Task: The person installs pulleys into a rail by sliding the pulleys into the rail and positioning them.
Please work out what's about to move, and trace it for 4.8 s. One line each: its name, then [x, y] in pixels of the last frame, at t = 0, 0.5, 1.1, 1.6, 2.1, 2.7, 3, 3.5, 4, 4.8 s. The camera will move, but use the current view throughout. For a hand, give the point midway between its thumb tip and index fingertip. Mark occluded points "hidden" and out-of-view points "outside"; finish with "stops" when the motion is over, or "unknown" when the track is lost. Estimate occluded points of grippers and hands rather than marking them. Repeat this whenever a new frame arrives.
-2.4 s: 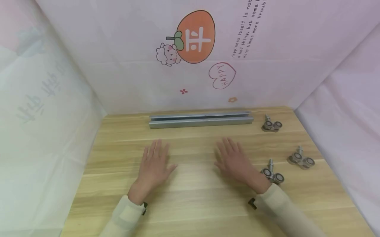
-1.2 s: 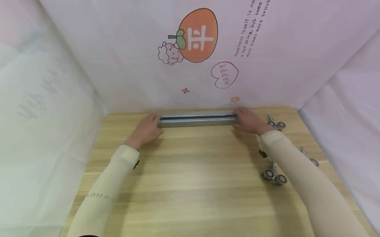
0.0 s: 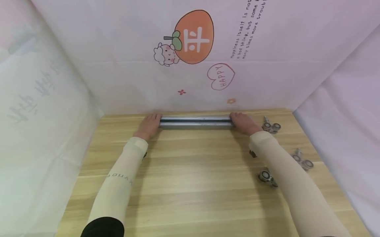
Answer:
silver metal channel rail: [197, 122] [196, 125] [189, 136] [185, 146] [183, 156] [184, 159] stops
left hand: [165, 123] [163, 126] [155, 137] [149, 149] [145, 158] [144, 160] stops
right hand: [236, 123] [236, 124] [231, 137] [228, 148] [228, 158] [227, 160] [236, 148] [266, 154] [267, 165] [266, 165]

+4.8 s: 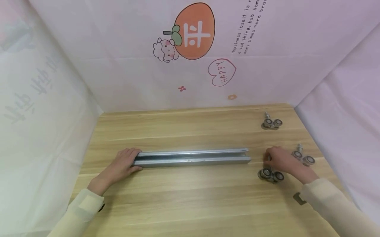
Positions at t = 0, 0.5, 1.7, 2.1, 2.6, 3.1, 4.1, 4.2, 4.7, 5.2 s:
metal four-wheel pulley with bolt: [271, 174] [271, 173] [270, 166] [270, 162] [269, 162] [268, 162] [268, 162] [268, 162] [267, 160] [262, 158]
right hand: [268, 162] [269, 160] [272, 151] [274, 149] [274, 153] [273, 156] [273, 161] [273, 161] [272, 159] [268, 156]

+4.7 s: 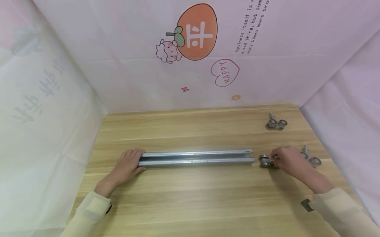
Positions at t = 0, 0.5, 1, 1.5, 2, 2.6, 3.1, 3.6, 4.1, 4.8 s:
metal four-wheel pulley with bolt: [270, 161] [265, 159] [260, 157] [259, 157] [257, 157] [255, 156] [252, 155] [250, 156] [247, 156] [237, 156]
right hand: [277, 160] [272, 157] [267, 156] [265, 156] [261, 156] [258, 155] [255, 155] [253, 155] [250, 155] [239, 156]

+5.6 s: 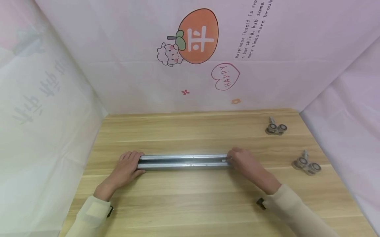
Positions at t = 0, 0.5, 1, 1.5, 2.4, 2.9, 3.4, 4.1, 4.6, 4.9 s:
metal four-wheel pulley with bolt: [229, 161] [221, 160] [213, 161] [206, 161] [196, 162] [191, 162] stops
left hand: [148, 163] [148, 163] [148, 163] [148, 163] [148, 164] [148, 164] [148, 163] [151, 162] [164, 154] [178, 152]
right hand: [232, 161] [224, 160] [216, 161] [211, 162] [203, 160] [197, 160] [193, 160] [213, 159] [231, 161] [232, 160]

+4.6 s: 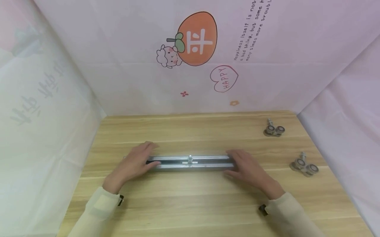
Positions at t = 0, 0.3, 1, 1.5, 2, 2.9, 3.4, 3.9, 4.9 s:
metal four-wheel pulley with bolt: [190, 161] [190, 161] [190, 161] [191, 161] [191, 162] [181, 162] [175, 162] [170, 162] [160, 163]
left hand: [163, 155] [177, 153] [197, 157] [196, 160] [194, 161] [182, 162] [177, 163] [172, 162] [163, 163]

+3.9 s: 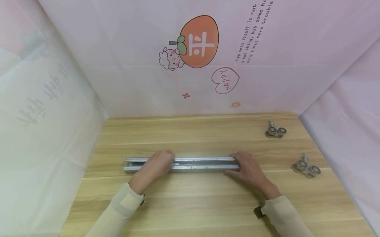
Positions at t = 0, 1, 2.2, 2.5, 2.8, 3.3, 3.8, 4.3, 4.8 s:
metal four-wheel pulley with bolt: [172, 163] [162, 163] [152, 163] [149, 163] [146, 163] [142, 163] [139, 163] [136, 163] [134, 163]
left hand: [174, 163] [165, 164] [155, 164] [151, 164] [148, 163] [145, 163] [142, 163] [139, 163] [137, 164]

